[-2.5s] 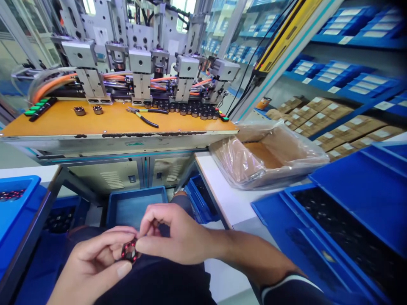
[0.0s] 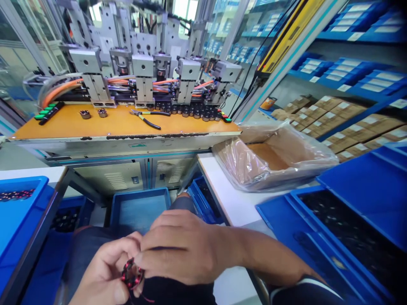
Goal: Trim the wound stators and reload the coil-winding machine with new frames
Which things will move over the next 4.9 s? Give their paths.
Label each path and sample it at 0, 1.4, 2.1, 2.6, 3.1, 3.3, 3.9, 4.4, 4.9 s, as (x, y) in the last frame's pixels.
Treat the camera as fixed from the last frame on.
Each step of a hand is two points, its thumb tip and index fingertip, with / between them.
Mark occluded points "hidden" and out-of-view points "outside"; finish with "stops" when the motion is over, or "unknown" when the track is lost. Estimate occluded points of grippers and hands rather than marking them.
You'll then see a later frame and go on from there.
stator with red windings: (132, 274) (142, 256) (144, 248) (139, 235) (147, 239) (140, 238) (135, 236) (150, 230) (147, 228)
left hand: (123, 289)/(140, 259) (123, 267)/(117, 260) (111, 268)/(118, 247) (139, 253)/(127, 252) (146, 243)/(149, 236) (144, 250)/(127, 252) (136, 246)/(125, 241) (125, 209)/(130, 206) (149, 237)/(147, 219)
right hand: (146, 278)/(142, 262) (152, 254)/(150, 254) (155, 244)/(152, 247) (158, 231)/(155, 235) (157, 248)/(154, 251) (158, 236)/(156, 241) (140, 252)/(153, 250) (148, 240)/(150, 223) (154, 238)/(151, 230)

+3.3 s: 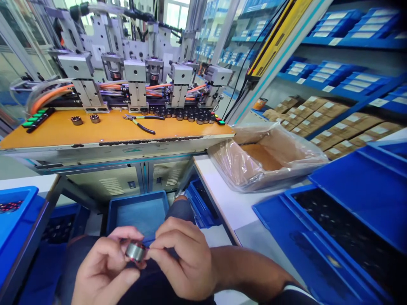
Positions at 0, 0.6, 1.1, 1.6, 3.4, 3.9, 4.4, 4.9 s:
stator with red windings: (135, 252) (130, 250) (145, 243) (143, 239) (91, 243) (93, 244) (109, 237) (109, 241)
green and black cutting pliers: (139, 121) (139, 121) (139, 121) (139, 121) (135, 121) (150, 163) (146, 263) (146, 265)
left hand: (139, 265)/(121, 268) (130, 261)/(119, 256) (119, 219)/(125, 215) (144, 249)/(142, 230) (86, 258)/(86, 250) (89, 256)/(90, 249) (107, 253)/(108, 245) (106, 255)/(110, 248)
right hand: (153, 249)/(151, 255) (134, 268)/(148, 264) (143, 254)/(144, 236) (150, 251)/(146, 242) (131, 131)/(139, 123) (159, 175)/(146, 157) outside/(136, 248) outside/(131, 255)

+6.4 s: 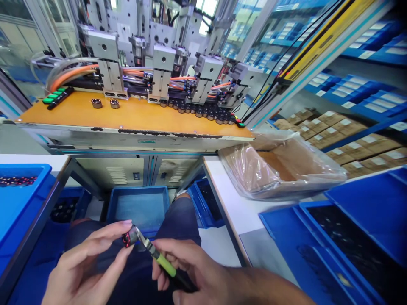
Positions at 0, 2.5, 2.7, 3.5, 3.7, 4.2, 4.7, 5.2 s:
stator with red windings: (129, 237) outside (17, 207) (22, 191) hidden hidden hidden hidden
stator with copper windings: (97, 103) (97, 103) (97, 103) (97, 103) (97, 103) (86, 97) (93, 209) (117, 237)
green and black cutting pliers: (163, 262) hidden (148, 120) (148, 114) (146, 110) (147, 105) (153, 112) (153, 112)
left hand: (121, 253)/(107, 244) outside (24, 205)/(28, 199) (31, 196)/(27, 185) (23, 185)/(6, 174) (99, 97)/(76, 80) (96, 218)/(63, 187) (121, 245)/(97, 212)

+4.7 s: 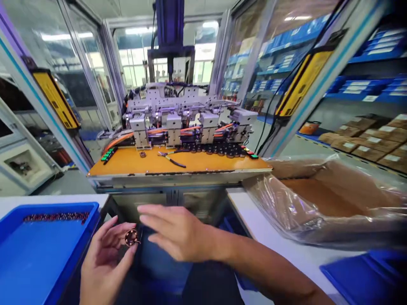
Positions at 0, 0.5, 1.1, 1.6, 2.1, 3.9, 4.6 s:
stator with copper windings: (131, 238) (147, 267) (151, 279) (156, 277) (159, 281) (163, 303) outside
left hand: (134, 243)/(117, 218) (150, 274)/(135, 239) (153, 283)/(133, 253) (157, 278)/(146, 256) (158, 289)/(156, 267) (167, 304)/(163, 282) outside/(162, 293)
right hand: (151, 230)/(144, 215) outside (159, 282)/(168, 283) (170, 264)/(176, 274) (168, 272)/(176, 278) (174, 290)/(173, 295) (174, 303)/outside

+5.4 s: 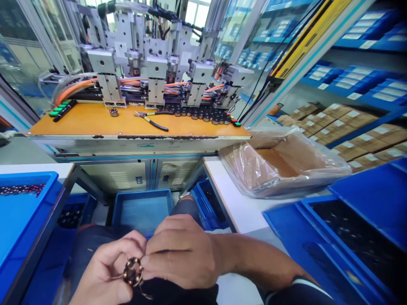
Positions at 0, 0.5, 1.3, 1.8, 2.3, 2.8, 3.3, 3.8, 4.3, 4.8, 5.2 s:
stator with copper windings: (133, 272) (137, 256) (145, 257) (142, 244) (143, 245) (148, 259) (144, 241) (149, 243) (144, 236) (140, 234) (155, 225)
left hand: (131, 289)/(140, 261) (137, 270)/(143, 253) (138, 251)/(152, 250) (147, 253)/(137, 244) (139, 266)/(125, 238) (145, 257)/(157, 248) (145, 256)/(133, 251) (147, 245)/(154, 241) (147, 246)/(130, 240) (137, 245)/(125, 234) (128, 208)/(131, 205)
right hand: (145, 280)/(145, 268) (149, 261)/(147, 258) (155, 263)/(151, 260) (158, 239)/(156, 247) (155, 235)/(154, 243) (158, 263)/(156, 256) (158, 242)/(155, 244) (159, 246)/(157, 247) (158, 231)/(158, 238) (143, 249)/(151, 243) (152, 233)/(156, 218)

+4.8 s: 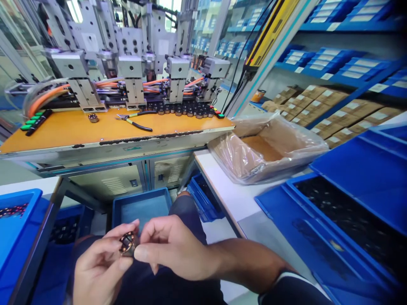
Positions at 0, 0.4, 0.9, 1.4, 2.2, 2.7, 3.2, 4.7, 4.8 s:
stator with copper windings: (128, 244) (142, 233) (139, 235) (132, 240) (125, 250) (80, 248) (88, 247) (105, 249) (106, 249)
green and black cutting pliers: (132, 120) (132, 120) (132, 120) (132, 120) (132, 120) (127, 121) (144, 147) (151, 257) (153, 260)
left hand: (128, 255)/(114, 246) (116, 218)/(120, 214) (142, 247)/(138, 231) (131, 251)/(130, 240) unknown
right hand: (129, 261)/(141, 251) (141, 241)/(142, 225) (148, 249)/(141, 238) (142, 241)/(142, 245) (135, 250)/(142, 260) (124, 129)/(129, 123) (154, 160)/(142, 143) (162, 293)/(134, 249) (164, 299)/(134, 252)

